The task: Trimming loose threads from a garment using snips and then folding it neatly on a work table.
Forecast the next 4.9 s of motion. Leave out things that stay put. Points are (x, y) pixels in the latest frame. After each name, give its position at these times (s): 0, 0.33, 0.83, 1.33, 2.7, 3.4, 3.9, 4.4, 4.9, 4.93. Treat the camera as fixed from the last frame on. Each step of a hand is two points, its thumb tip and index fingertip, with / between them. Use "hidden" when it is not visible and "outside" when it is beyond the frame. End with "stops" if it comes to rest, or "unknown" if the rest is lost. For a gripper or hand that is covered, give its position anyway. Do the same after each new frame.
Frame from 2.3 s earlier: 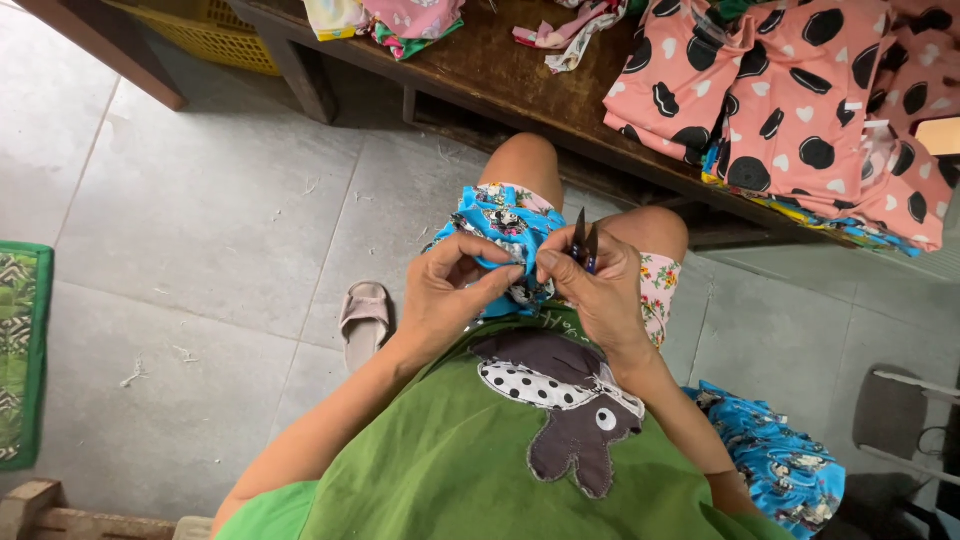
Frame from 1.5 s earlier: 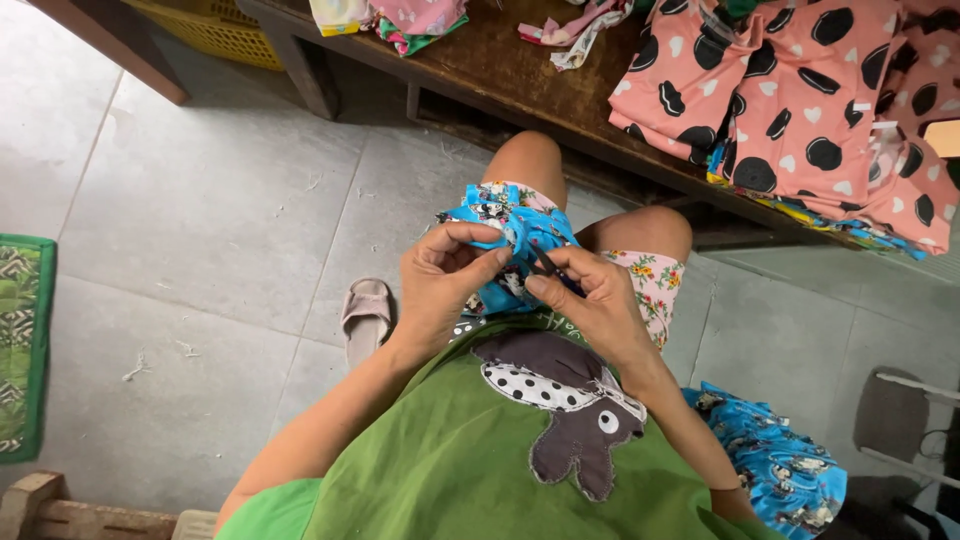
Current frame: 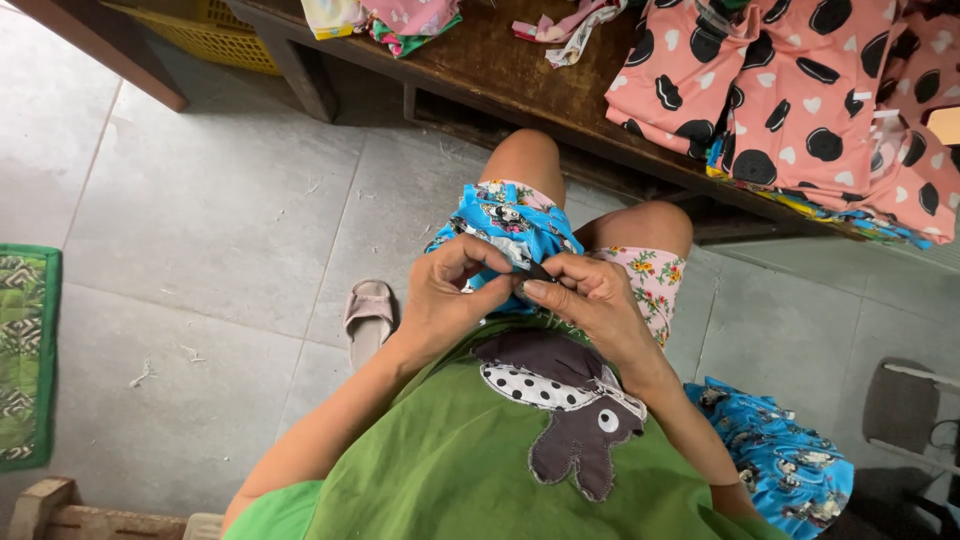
dark thread snips: (534, 273) (537, 275) (570, 249) (615, 218) outside (729, 336) (758, 229) (724, 255) (781, 241) (780, 242)
blue cartoon-print shirt: (510, 233) (511, 233) (507, 241) (509, 238) (654, 90) (551, 252) (585, 239) stops
left hand: (513, 279)/(507, 264) (520, 283)/(511, 270) (521, 284)/(512, 260) (462, 192)/(458, 197) outside (456, 186)/(445, 199) (690, 214)/(697, 222) (637, 206)/(634, 215) (598, 206)/(591, 210) (596, 210)/(592, 211)
right hand: (526, 287)/(536, 297) (530, 286)/(544, 291) (563, 255)/(550, 257) (585, 216)/(594, 209) (925, 204)/(957, 208) (704, 348)/(701, 335) (691, 253)/(705, 235) (662, 293)/(681, 271) (733, 275)/(734, 267) (734, 274)/(734, 269)

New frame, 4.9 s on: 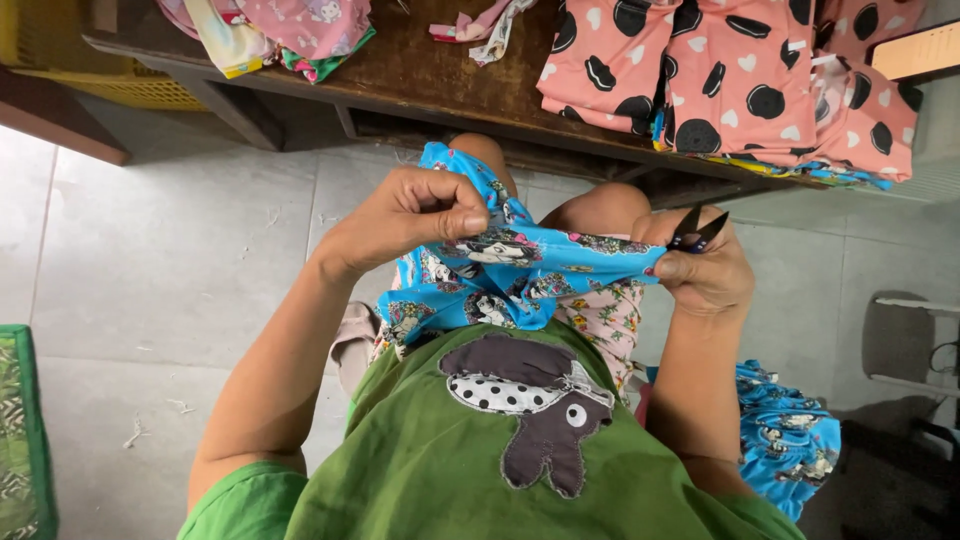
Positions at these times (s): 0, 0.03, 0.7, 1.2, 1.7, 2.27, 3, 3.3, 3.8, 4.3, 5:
dark thread snips: (694, 234) (694, 235) (628, 237) (575, 272) (581, 244) (549, 276) (555, 278) stops
blue cartoon-print shirt: (495, 262) (495, 263) (462, 237) (461, 229) (466, 225) (470, 222) (476, 222) (474, 222) (476, 223) stops
left hand: (490, 234)/(487, 238) (490, 238)/(487, 239) (488, 268)/(496, 260) (512, 267)/(523, 264) (507, 262)/(515, 257) (514, 263)/(523, 256) (522, 267)/(535, 262) (518, 271)/(530, 267) (518, 278)/(532, 272) (523, 282)/(534, 278) (523, 284)/(535, 280)
right hand: (652, 276)/(655, 266) (653, 275)/(656, 267) (580, 262)/(602, 267) (515, 275)/(527, 254) (571, 256)/(550, 250) (522, 290)/(534, 265) (543, 293)/(550, 274) (542, 295)/(551, 272) (540, 298)/(543, 281) (548, 299)/(553, 291) (548, 297)/(552, 288)

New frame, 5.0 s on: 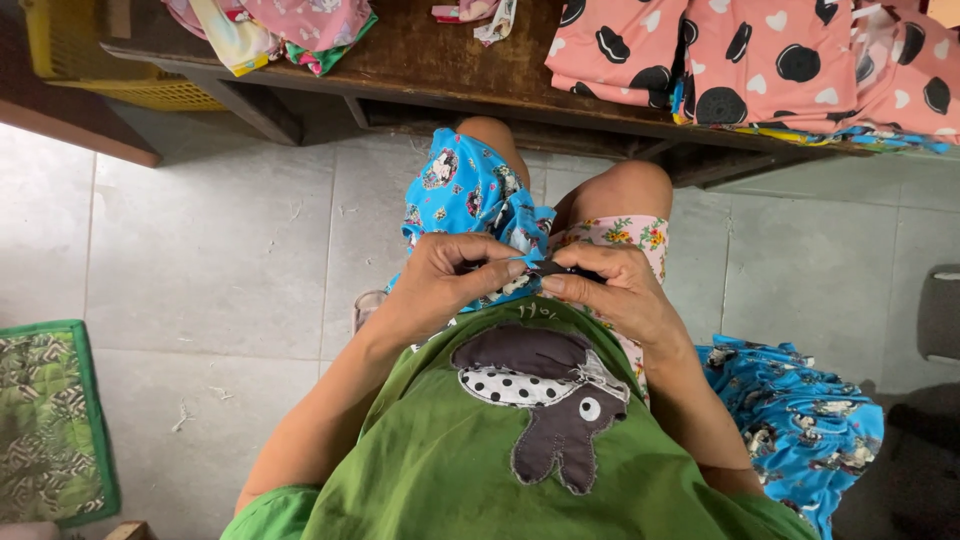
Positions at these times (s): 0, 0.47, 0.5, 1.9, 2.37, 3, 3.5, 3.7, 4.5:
dark thread snips: (555, 268) (553, 269) (551, 268) hidden (577, 250) (588, 270) (584, 268) (604, 242) (545, 321)
blue cartoon-print shirt: (474, 207) (475, 207) (475, 207) (475, 209) (473, 212) (473, 209) (470, 210) (464, 210) (449, 239)
left hand: (517, 271)/(530, 266) (518, 270)/(530, 266) (518, 270)/(530, 265) (507, 272)/(523, 262) (508, 269)/(524, 266) (513, 268)/(530, 266) (515, 267)/(534, 263) (507, 265)/(524, 261) (446, 337)/(459, 333)
right hand: (548, 283)/(553, 273) (544, 282)/(551, 275) (544, 282)/(551, 277) (550, 256)/(541, 262) (534, 265)/(540, 251) (534, 263)/(539, 255) (536, 250)/(540, 249) (553, 239)/(559, 246) (519, 340)/(513, 329)

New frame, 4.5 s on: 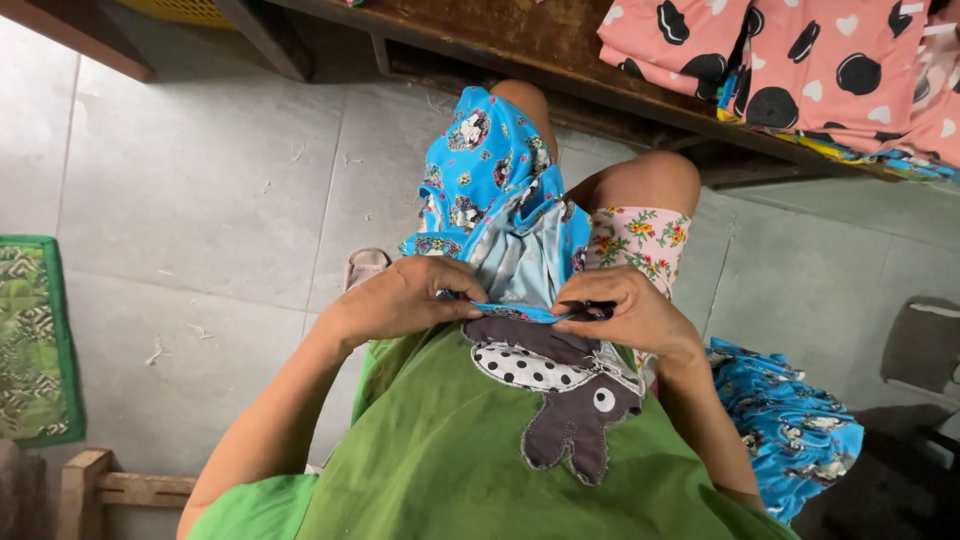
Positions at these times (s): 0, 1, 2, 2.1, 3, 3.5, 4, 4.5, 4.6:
dark thread snips: (585, 310) (640, 170) (672, 181) (661, 184) (657, 203) (610, 205) (607, 207) (641, 192) (648, 189)
blue cartoon-print shirt: (495, 210) (510, 204) (526, 197) (522, 200) (513, 174) (512, 163) (520, 159) stops
left hand: (479, 314)/(491, 311) (487, 194)/(483, 187) (489, 163)/(496, 148) (512, 169)/(526, 147) (560, 206)/(569, 219) (549, 192)/(562, 197) (566, 203)/(578, 205) (575, 211)/(590, 204) (574, 211)/(590, 206)
right hand: (554, 326)/(550, 314) (596, 193)/(604, 183) (627, 208)/(624, 197) (617, 213)/(614, 201) (587, 210)/(596, 212) (581, 225)/(581, 236) (581, 221)/(592, 241) (589, 218)/(590, 246) (604, 210)/(593, 235)

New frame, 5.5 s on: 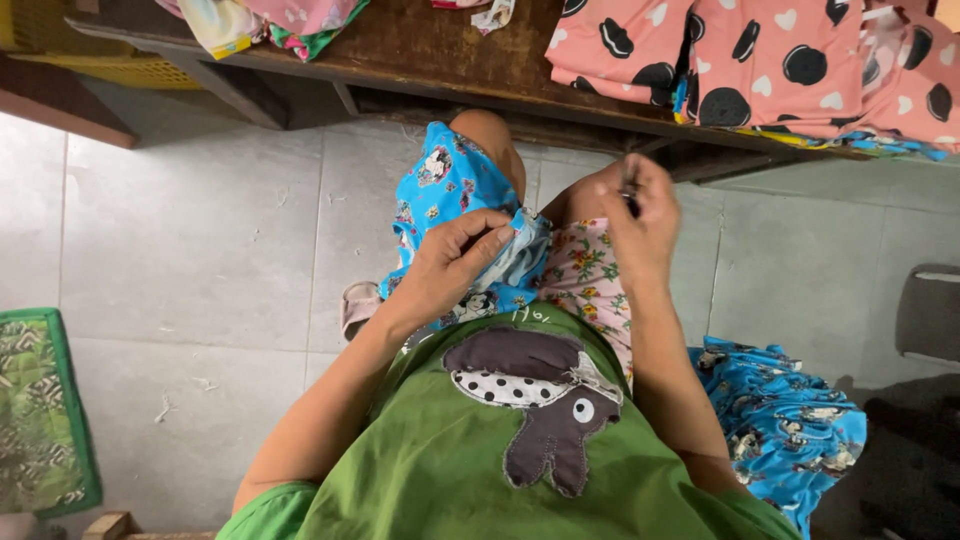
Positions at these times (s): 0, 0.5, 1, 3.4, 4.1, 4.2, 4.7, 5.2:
dark thread snips: (630, 189) (513, 19) stops
blue cartoon-print shirt: (462, 207) (477, 263) (571, 257) (799, 208) (572, 242) (571, 231) (590, 205) (623, 223)
left hand: (503, 232)/(520, 236) (492, 205)/(508, 196) (570, 329)/(549, 256) (330, 11)/(308, 8) (475, 188)/(462, 177) (486, 144)/(460, 130) (540, 153)/(551, 132) (566, 179)/(564, 131)
right hand: (605, 185)/(638, 158) (537, 95)/(545, 48) (677, 107)/(712, 50) outside (702, 210)/(697, 205) (688, 166)/(677, 192) (658, 147)/(670, 143) (707, 202)/(693, 205)

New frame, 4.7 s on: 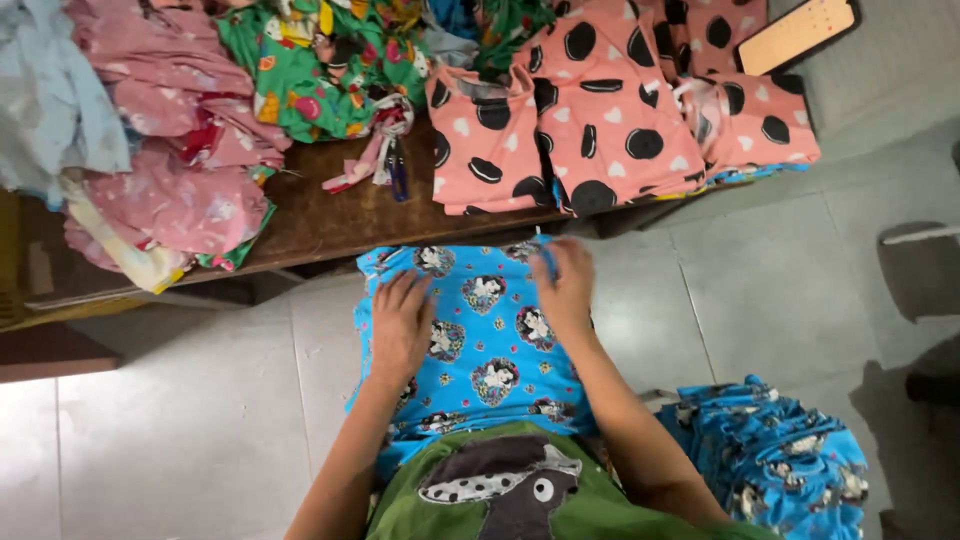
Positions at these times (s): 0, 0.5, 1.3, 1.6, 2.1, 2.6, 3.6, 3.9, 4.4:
blue cartoon-print shirt: (477, 337) (522, 335) (541, 358) (540, 360) (503, 371) (428, 426) stops
blue cartoon-print shorts: (787, 472) (787, 472) (787, 472) outside (945, 534) (614, 277) (520, 299) (527, 288) (483, 311)
left hand: (431, 297)/(434, 278) (466, 307)/(450, 269) (485, 328)/(452, 288) (479, 327)/(451, 293) (438, 312)/(422, 285) (436, 357)/(501, 333) (480, 316)/(501, 313) (512, 333)/(498, 355) (398, 323)/(410, 323)
right hand: (532, 258)/(543, 249) (593, 288)/(595, 283) outside outside outside (710, 333)/(750, 314) (509, 422)/(490, 374) (516, 382)/(545, 379) (593, 305)/(577, 284)

